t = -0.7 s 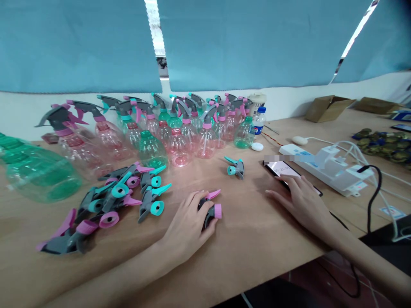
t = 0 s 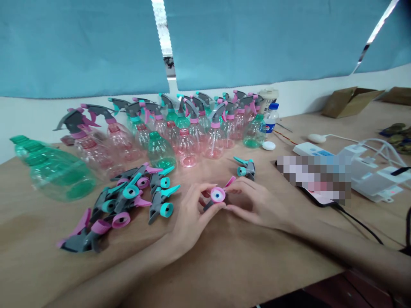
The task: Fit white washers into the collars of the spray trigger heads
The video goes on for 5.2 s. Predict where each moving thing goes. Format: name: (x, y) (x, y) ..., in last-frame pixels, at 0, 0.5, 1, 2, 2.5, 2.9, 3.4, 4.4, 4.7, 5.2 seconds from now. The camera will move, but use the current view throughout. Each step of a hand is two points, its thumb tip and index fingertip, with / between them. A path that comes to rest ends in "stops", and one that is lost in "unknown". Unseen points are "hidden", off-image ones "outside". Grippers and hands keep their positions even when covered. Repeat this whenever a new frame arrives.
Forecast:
pink and grey spray trigger head: (217, 197) (219, 195) (220, 194) (219, 198) (220, 199) (220, 201) (223, 198) (226, 191) (225, 194) (226, 199)
left hand: (222, 203)/(217, 191) (221, 201)/(217, 194) (221, 204)/(224, 195) (220, 206)/(222, 200) (217, 206)/(221, 204) (214, 209)/(219, 208) (216, 206)/(220, 203) (207, 194)/(212, 196) (217, 203)/(223, 203) (219, 210)/(225, 203)
right hand: (230, 210)/(225, 195) (218, 203)/(215, 193) (223, 201)/(216, 191) (222, 204)/(217, 196) (221, 207)/(217, 200) (221, 211)/(216, 203) (222, 208)/(216, 197) (222, 202)/(221, 190) (223, 205)/(221, 193) (224, 211)/(220, 198)

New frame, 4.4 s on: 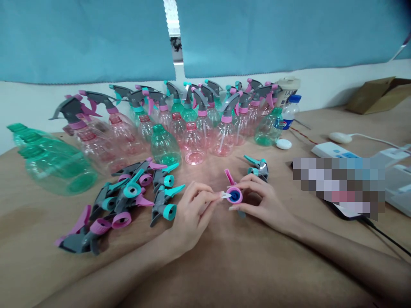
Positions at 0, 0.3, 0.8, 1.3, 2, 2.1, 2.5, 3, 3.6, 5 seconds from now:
pink and grey spray trigger head: (236, 195) (235, 198) (236, 204) (236, 205) (236, 205) (236, 205) (235, 205) (234, 202) (233, 204) (230, 206)
small white washer: (225, 195) (232, 202) (235, 206) (234, 207) (235, 206) (235, 206) (236, 206) (234, 203) (234, 206) hidden
left hand: (216, 198)/(221, 201) (227, 209)/(233, 210) (229, 218)/(236, 211) (233, 233)/(238, 215) (236, 235)/(237, 216) (236, 234)/(238, 215) (238, 237)/(239, 217) (233, 229)/(236, 209) (235, 226)/(240, 205) (239, 231)/(239, 217)
right hand: (232, 207)/(231, 193) (232, 211)/(230, 197) (234, 219)/(229, 202) (233, 221)/(228, 202) (234, 218)/(226, 200) (234, 219)/(226, 200) (235, 219)/(225, 201) (236, 215)/(227, 196) (234, 216)/(228, 200) (232, 218)/(230, 206)

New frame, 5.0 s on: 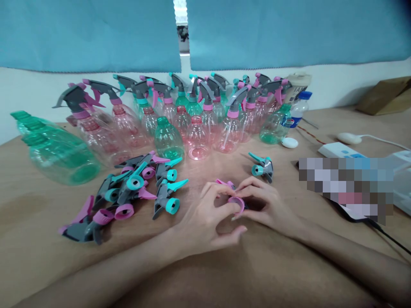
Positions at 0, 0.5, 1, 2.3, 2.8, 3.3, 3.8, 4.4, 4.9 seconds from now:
pink and grey spray trigger head: (236, 202) (237, 199) (239, 194) (284, 170) (284, 171) (280, 176) stops
teal and grey spray trigger head: (166, 199) (166, 199) (166, 199) (166, 199) (168, 191) (195, 201) (212, 224) (201, 204) (215, 207)
small white washer: hidden hidden hidden hidden hidden hidden hidden (202, 204) (212, 207)
left hand: (242, 228)/(243, 213) (237, 214)/(239, 199) (237, 213)/(238, 193) (221, 205)/(226, 190) (183, 195)/(183, 180) (202, 216)/(206, 196) (217, 238)/(219, 209) (199, 205)/(202, 198) (211, 215)/(207, 204)
right hand: (236, 214)/(233, 202) (238, 209)/(234, 198) (237, 204)/(235, 191) (248, 176)/(256, 166) (249, 177)/(252, 169) (235, 202)/(233, 198) (218, 232)/(209, 213) (211, 207)/(208, 186) (214, 212)/(209, 204)

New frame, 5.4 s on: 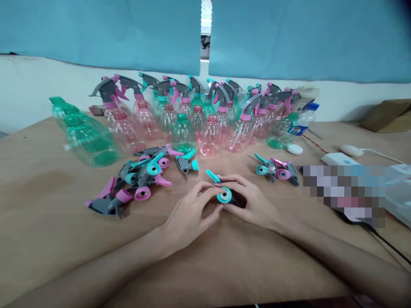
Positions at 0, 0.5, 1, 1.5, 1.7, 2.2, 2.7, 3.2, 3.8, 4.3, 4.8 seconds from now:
teal and grey spray trigger head: (227, 194) (227, 191) (228, 192) (226, 194) (226, 194) (225, 197) (226, 198) (229, 190) (233, 180) (233, 180) (228, 185)
small white washer: (224, 195) (225, 192) (226, 192) (224, 196) (224, 196) (221, 200) (220, 200) (220, 200) (209, 186) (203, 183) (207, 182)
left hand: (219, 206)/(226, 195) (217, 208)/(224, 191) (222, 212)/(230, 194) (221, 203)/(226, 197) (219, 200)/(224, 197) (218, 201)/(221, 202) (219, 204)/(218, 204) (219, 202)/(215, 205) (208, 187)/(209, 189) (203, 183)/(203, 177) (207, 183)/(212, 185)
right hand: (223, 206)/(216, 189) (225, 198)/(220, 187) (224, 200)/(220, 188) (223, 202)/(220, 192) (223, 203)/(220, 192) (221, 207)/(219, 196) (220, 211)/(218, 198) (224, 197)/(223, 187) (229, 188)/(228, 177) (229, 187)/(228, 177) (223, 195)/(223, 182)

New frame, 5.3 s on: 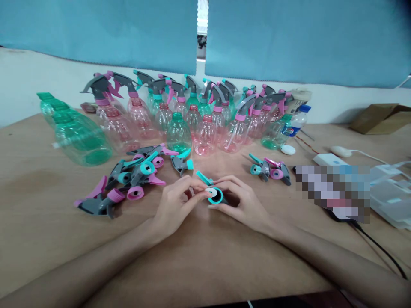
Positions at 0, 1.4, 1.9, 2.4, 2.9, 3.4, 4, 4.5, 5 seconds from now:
teal and grey spray trigger head: (217, 195) (219, 194) (219, 195) (217, 196) (218, 195) (216, 197) (216, 194) (217, 192) (236, 174)
small white washer: (211, 192) (218, 195) (217, 197) (216, 199) (218, 196) (216, 199) (216, 197) (216, 194) (233, 175)
left hand: (210, 193)/(207, 193) (218, 214)/(222, 204) (220, 214)/(224, 209) (218, 212)/(221, 204) (213, 205)/(216, 195) (212, 204)/(216, 196) (216, 212)/(221, 199) (214, 208)/(219, 195) (201, 189)/(205, 182)
right hand: (212, 208)/(210, 192) (214, 204)/(212, 192) (215, 206)/(212, 193) (216, 205)/(212, 194) (216, 204)/(213, 194) (214, 206)/(211, 194) (215, 204)/(212, 194) (215, 202)/(212, 191) (227, 181)/(231, 175)

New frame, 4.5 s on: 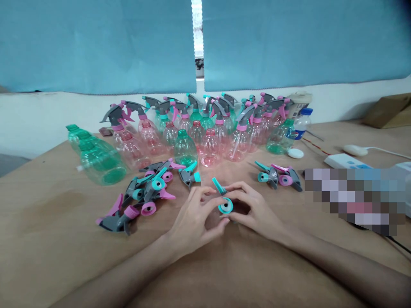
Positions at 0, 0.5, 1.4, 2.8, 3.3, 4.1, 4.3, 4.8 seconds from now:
teal and grey spray trigger head: (225, 204) (243, 185) (279, 168) (276, 165) stops
teal and grey spray trigger head: (189, 175) (189, 175) (189, 175) (189, 175) (205, 187) (210, 194) (213, 194) (225, 205)
small white washer: (225, 205) (240, 185) hidden hidden hidden hidden hidden hidden
left hand: (225, 220)/(228, 206) (210, 201)/(213, 194) (207, 200)/(211, 192) (205, 195)/(206, 180) (212, 203)/(220, 189) (213, 200)/(209, 185) (218, 204)/(213, 190) (228, 217)/(225, 211)
right hand: (225, 213)/(221, 203) (235, 192)/(239, 185) (262, 169)/(280, 167) (244, 184)/(253, 165) (233, 197)/(232, 177) (232, 204)/(225, 189) (229, 212)/(224, 193) (226, 217)/(223, 203)

